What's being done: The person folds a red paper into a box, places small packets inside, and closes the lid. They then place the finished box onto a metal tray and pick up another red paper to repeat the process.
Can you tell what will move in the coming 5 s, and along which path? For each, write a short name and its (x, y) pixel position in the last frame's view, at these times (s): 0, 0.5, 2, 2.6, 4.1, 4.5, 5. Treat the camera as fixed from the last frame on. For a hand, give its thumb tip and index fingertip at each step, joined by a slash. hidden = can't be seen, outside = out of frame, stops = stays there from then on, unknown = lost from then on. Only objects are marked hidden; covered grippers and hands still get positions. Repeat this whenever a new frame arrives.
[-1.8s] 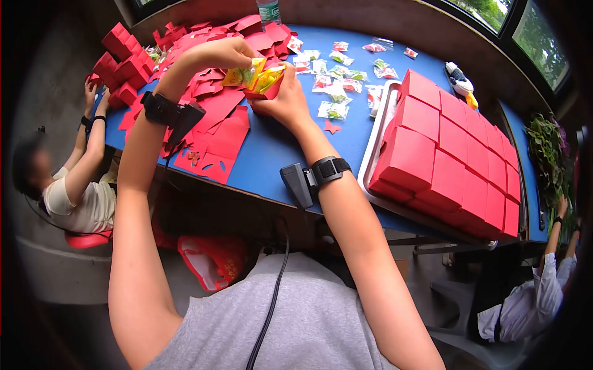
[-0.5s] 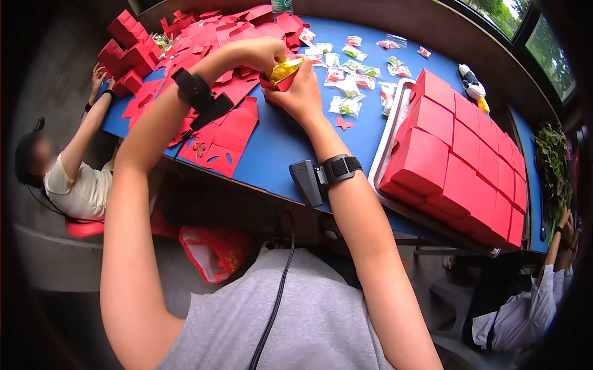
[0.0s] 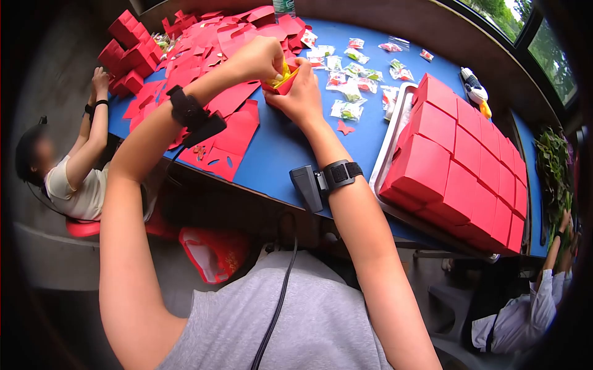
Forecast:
red paper box: (283, 83) (287, 81) (291, 77) (289, 78) (282, 92) (279, 95) (279, 98)
yellow snack packet: (279, 77) hidden hidden hidden (267, 71) (249, 48) (244, 53)
left hand: (275, 76)/(275, 70) (290, 79)/(286, 70) (288, 88)/(296, 79) (285, 66)/(291, 46) (276, 82)/(281, 70) (240, 32)/(241, 30) (275, 101)/(282, 88)
right hand: (268, 92)/(298, 60) (269, 95)/(303, 54) (317, 54)/(312, 59) (296, 67)/(306, 60) (287, 86)/(292, 66) (279, 101)/(290, 55) (280, 102)/(299, 48)

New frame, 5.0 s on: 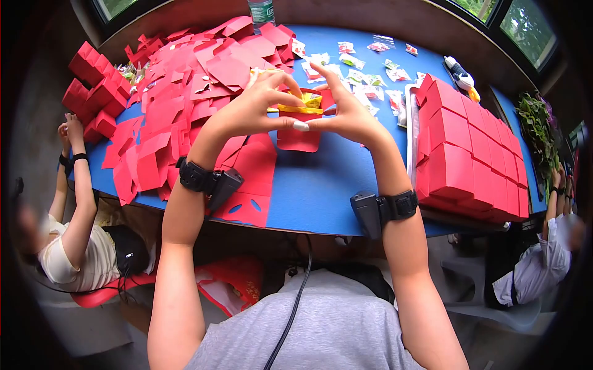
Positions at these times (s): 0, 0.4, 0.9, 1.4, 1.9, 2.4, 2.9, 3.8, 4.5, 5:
red paper box: (300, 124) (305, 117) (292, 113) (301, 113) (298, 116) (295, 117) (288, 121) (287, 122) (288, 123) (288, 104)
yellow snack packets: (304, 103) (305, 99) (293, 95) (301, 106) (295, 105) (291, 104) (293, 103) (286, 106) hidden hidden
left hand: (296, 128)/(299, 111) (299, 143)/(296, 106) (300, 113)/(304, 73) (305, 114)/(292, 113) (294, 97)/(288, 92) (297, 108)/(290, 99) (296, 108)/(291, 104) (281, 112)/(280, 107) (285, 111)/(282, 103) (291, 103)/(292, 75)
right hand: (304, 128)/(313, 64) (308, 127)/(308, 69) (300, 131)/(307, 87) (298, 133)/(303, 95) (298, 132)/(303, 98) (301, 130)/(310, 96) (310, 109)/(317, 87) (300, 104)/(300, 91) (300, 106)/(302, 92) (305, 103)/(303, 94)

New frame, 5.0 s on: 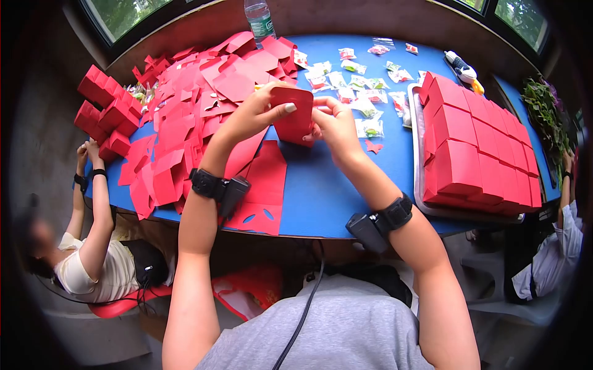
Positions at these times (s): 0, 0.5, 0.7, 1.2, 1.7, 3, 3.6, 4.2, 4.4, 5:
red paper box: (293, 116) (295, 124) (295, 126) (293, 123) (299, 104) (538, 131) (531, 132) (527, 128) stops
yellow snack packet: (261, 88) (261, 88) (261, 88) (261, 88) (261, 88) (261, 88) (261, 88) (261, 88) (261, 88) (302, 112)
left hand: (295, 114)/(294, 87) (300, 128)/(301, 106) (297, 128)/(302, 109) (306, 147)/(301, 90) (289, 128)/(312, 81) (545, 144)/(537, 122) (535, 146)/(528, 111) (397, 49)/(383, 12) (264, 91)/(243, 66) (275, 87)/(263, 68)
right hand: (309, 113)/(307, 104) (318, 109)/(315, 103) (300, 147)/(294, 113) (295, 146)/(295, 108) (283, 122)/(312, 94) (289, 116)/(288, 117) (290, 128)/(290, 129) (288, 114)/(287, 117) (311, 99)/(310, 100) (298, 128)/(301, 99)

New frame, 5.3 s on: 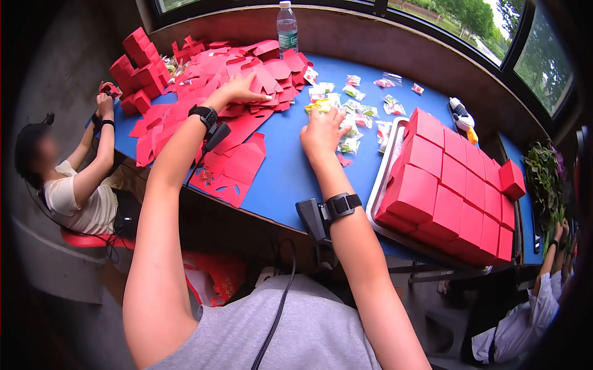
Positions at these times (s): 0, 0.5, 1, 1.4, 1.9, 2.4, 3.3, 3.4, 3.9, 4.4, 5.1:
red paper box: (259, 78) (278, 66) (315, 100) (321, 94) (321, 102) (336, 104) (303, 101) (305, 102) (310, 102) (304, 103) (303, 100)
yellow snack packet: (320, 106) (319, 125) stops
left hand: (267, 101)/(251, 72) (272, 77)/(271, 43) (296, 113)/(315, 72) (302, 87)/(310, 83) (302, 89)/(312, 86) (309, 103)/(314, 84) (298, 88)/(308, 90) (301, 91)/(309, 92) (311, 104)/(315, 91) (298, 86)/(305, 88) (295, 83)/(304, 88)
right hand: (309, 127)/(314, 113) (298, 95)/(311, 84) (319, 92)/(319, 88) (299, 108)/(335, 80) (315, 93)/(339, 87) (359, 96)/(335, 84) (311, 95)/(321, 84) (309, 96)/(317, 87) (326, 95)/(318, 92) (319, 96)/(313, 90) (302, 102)/(311, 92)

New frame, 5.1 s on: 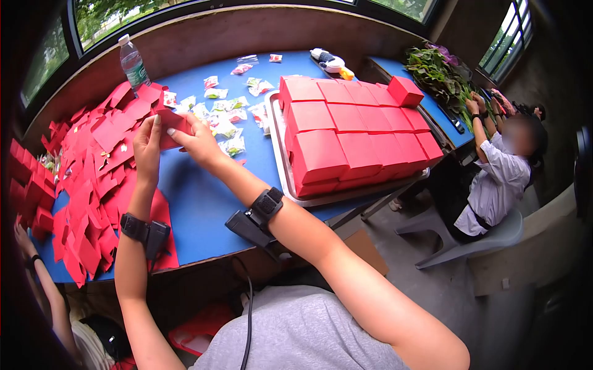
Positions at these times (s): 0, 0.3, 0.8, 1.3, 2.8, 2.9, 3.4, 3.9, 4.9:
red paper box: (172, 129) (178, 129) (172, 153) (175, 147) (194, 140) (198, 142) (180, 145) (175, 159) (170, 166)
left hand: (157, 118)/(168, 117) (167, 125)/(165, 122) (164, 136)/(171, 122) (164, 138)/(169, 123) (191, 157)/(190, 120) (194, 159)/(196, 118) (192, 168)/(182, 132) (185, 168)/(184, 143) (233, 128)/(242, 110)
right hand: (172, 132)/(176, 117) (182, 120)/(185, 100) (164, 169)/(173, 126) (172, 164)/(174, 122) (199, 110)/(186, 123) (199, 111)/(186, 121) (186, 119)/(188, 141) (162, 156)/(164, 136) (163, 182)/(165, 149)

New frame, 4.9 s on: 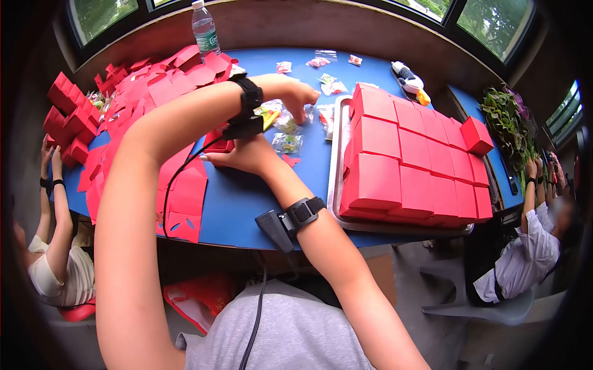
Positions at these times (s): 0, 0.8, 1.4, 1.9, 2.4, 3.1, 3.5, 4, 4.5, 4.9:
bunch of red-and-white candy packets: (307, 113) (314, 120) (337, 93) (287, 71) (206, 78) (206, 124) (209, 130) (218, 136) (215, 135) (219, 131)
left hand: (295, 122)/(309, 106) (309, 132)/(319, 117) (343, 96)/(341, 82) (296, 68)/(281, 62) (217, 81)/(207, 66) (215, 124)/(200, 113) (218, 111)/(203, 110) (222, 120)/(219, 113) (212, 134)/(212, 128) (216, 136)/(215, 93)
right hand: (207, 158)/(218, 126) (208, 161)/(218, 138) (209, 159)/(221, 137) (210, 157)/(220, 131) (208, 155)/(226, 117) (206, 155)/(224, 114) (208, 156)/(217, 119) (211, 154)/(220, 123) (209, 153)/(222, 111) (225, 163)/(230, 98)

